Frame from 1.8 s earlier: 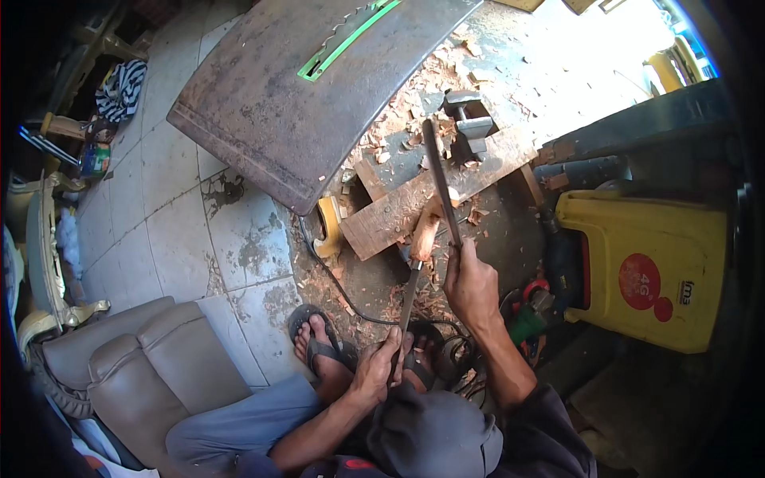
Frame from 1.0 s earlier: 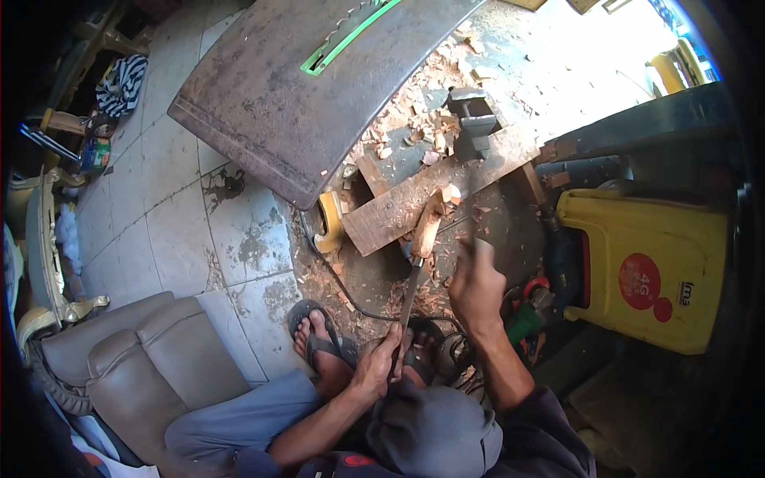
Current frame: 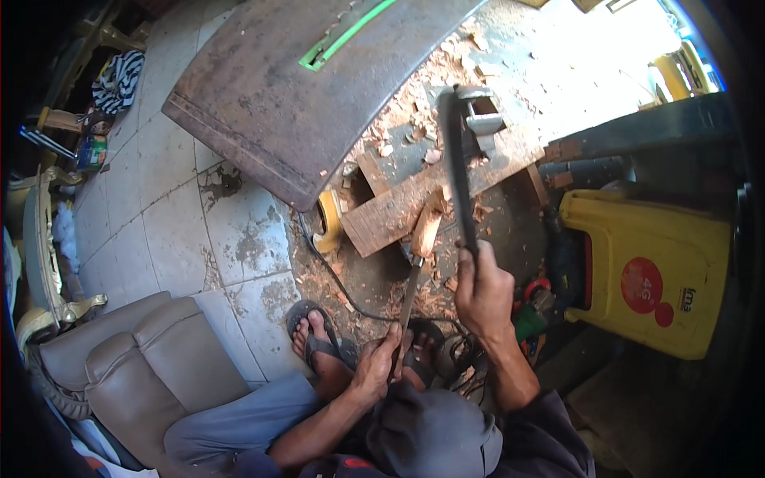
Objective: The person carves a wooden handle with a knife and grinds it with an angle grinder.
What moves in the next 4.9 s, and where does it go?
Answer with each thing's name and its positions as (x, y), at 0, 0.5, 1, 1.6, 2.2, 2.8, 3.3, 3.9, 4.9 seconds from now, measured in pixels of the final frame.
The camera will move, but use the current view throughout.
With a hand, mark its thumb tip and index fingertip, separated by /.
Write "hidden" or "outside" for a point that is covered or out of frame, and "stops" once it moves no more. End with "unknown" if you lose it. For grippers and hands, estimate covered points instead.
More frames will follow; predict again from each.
dark curved machete with brown handle: (460, 191) (444, 201) (515, 221) (470, 223) (444, 199) (449, 188) (466, 214) (451, 207) (463, 198)

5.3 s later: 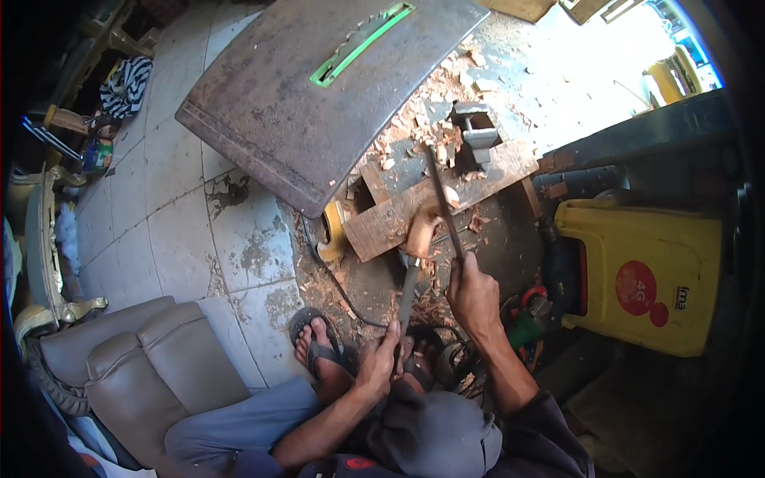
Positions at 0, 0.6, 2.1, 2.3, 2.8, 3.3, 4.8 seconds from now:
long knife with pale carved wooden handle: (408, 293) (407, 291) (400, 308) (387, 295) (382, 289) (381, 283) (376, 274)
dark curved machete with brown handle: (446, 212) (441, 209) (433, 228) (453, 220) (458, 218) (456, 214) (544, 342)
left hand: (390, 318)/(403, 350) (389, 317)/(399, 350) (396, 341)/(398, 354) (377, 324)/(378, 346) (368, 318)/(370, 339) (365, 318)/(370, 333) (324, 313)/(324, 308)
right hand: (457, 266)/(463, 260) (457, 263)/(463, 264) (450, 267)/(449, 242) (454, 260)/(447, 248) (458, 260)/(467, 234) (462, 255)/(466, 234) (545, 287)/(570, 252)

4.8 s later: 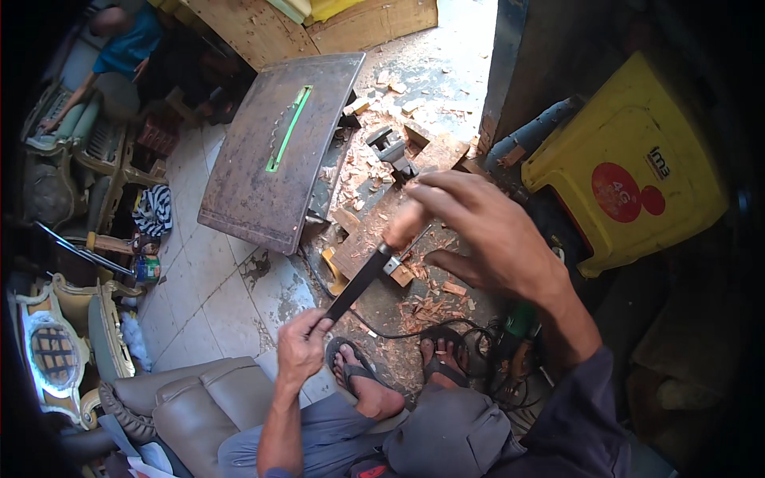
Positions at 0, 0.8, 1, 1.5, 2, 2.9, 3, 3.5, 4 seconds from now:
long knife with pale carved wooden handle: (359, 283) (405, 255) (423, 252) (434, 251) (417, 256) (330, 308) (327, 309) (289, 294) (272, 212)
left hand: (325, 320)/(326, 317) (250, 332)/(251, 319) (290, 342)/(290, 335) (351, 355)/(355, 348) (364, 357)/(366, 350) (312, 311)/(333, 311) (307, 311)/(328, 313) (269, 294)/(285, 294) (249, 184)/(260, 192)
right hand: (432, 228)/(422, 190) (433, 304)/(441, 296) (440, 298)/(445, 298) (433, 316)/(434, 319) (436, 308)/(445, 307) (407, 304)/(398, 284) (406, 306)/(397, 285) (464, 323)/(469, 302) (568, 332)/(582, 320)

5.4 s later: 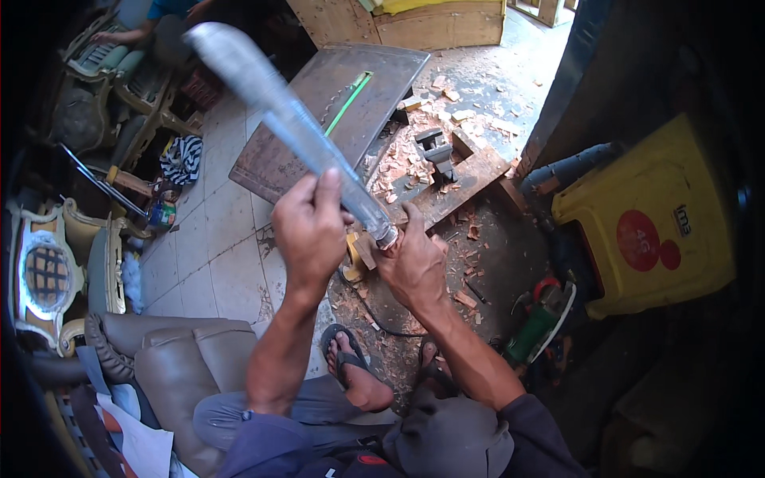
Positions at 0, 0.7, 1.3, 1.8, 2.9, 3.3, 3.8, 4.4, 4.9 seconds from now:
long knife with pale carved wooden handle: (329, 167) (283, 266) (298, 257) (290, 258) (281, 276) (279, 265) (274, 251) (282, 254) (281, 253)
left hand: (337, 171)/(355, 193) (243, 255)/(262, 260) (279, 255)/(289, 247) (313, 254)/(323, 227) (294, 255)/(289, 236) (292, 246)/(288, 227) (289, 230)/(286, 211) (294, 237)/(291, 218) (290, 235)/(290, 216)
right hand: (375, 247)/(406, 210) (336, 314)/(336, 302) (415, 288)/(411, 271) (408, 310)/(412, 283) (445, 294)/(433, 288) (442, 292)/(428, 289) (443, 291)/(428, 292) (449, 298)/(436, 300) (452, 299)/(440, 301)

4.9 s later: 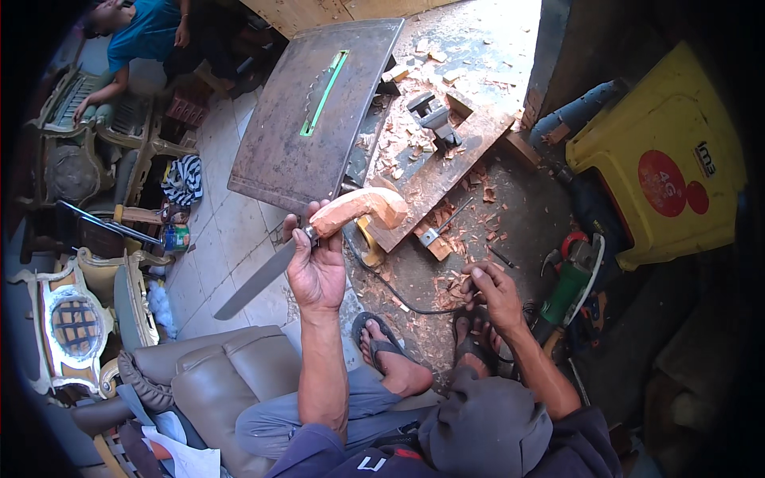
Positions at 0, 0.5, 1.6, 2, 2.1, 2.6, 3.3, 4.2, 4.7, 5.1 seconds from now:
long knife with pale carved wooden handle: (287, 255) (273, 181) (320, 245) (332, 245) (341, 252) (373, 251) (373, 249) (386, 241) (422, 271) (427, 274)
green angle grinder with red disc: (564, 292) (568, 283) (568, 284) (564, 293) (557, 299) (509, 289) (517, 279) (507, 284) (464, 277) (457, 267)
left hand: (294, 234)/(290, 214) (287, 172)/(297, 153) (343, 226)/(348, 213) (358, 220)/(360, 210) (360, 224)/(359, 214) (387, 225)/(406, 219) (486, 356)/(520, 306) (380, 248)/(377, 253) (419, 275)/(423, 291) (424, 283)/(427, 297)
right hand: (476, 270)/(464, 273) (562, 301)/(574, 290) (553, 279)/(581, 271) (558, 295)/(574, 279) (552, 305)/(564, 283) (524, 294)/(516, 266) (527, 276)/(512, 265) (508, 278)/(504, 264) (455, 282)/(482, 256) (448, 280)/(476, 251)

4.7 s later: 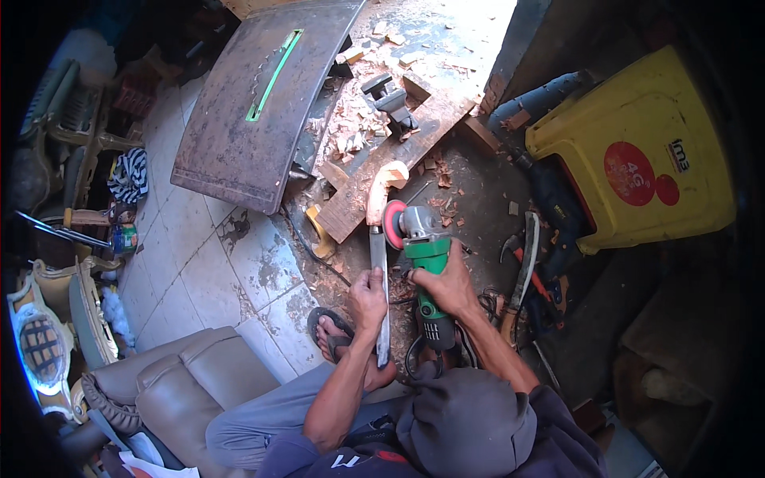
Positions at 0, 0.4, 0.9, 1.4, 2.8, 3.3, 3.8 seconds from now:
green angle grinder with red disc: (428, 269) (423, 262) (416, 262) (422, 265) (418, 261) stops
right hand: (415, 272)/(442, 243) (408, 270)/(436, 238) (403, 269)/(430, 240) (408, 272)/(434, 242) (402, 266)/(432, 237) stops

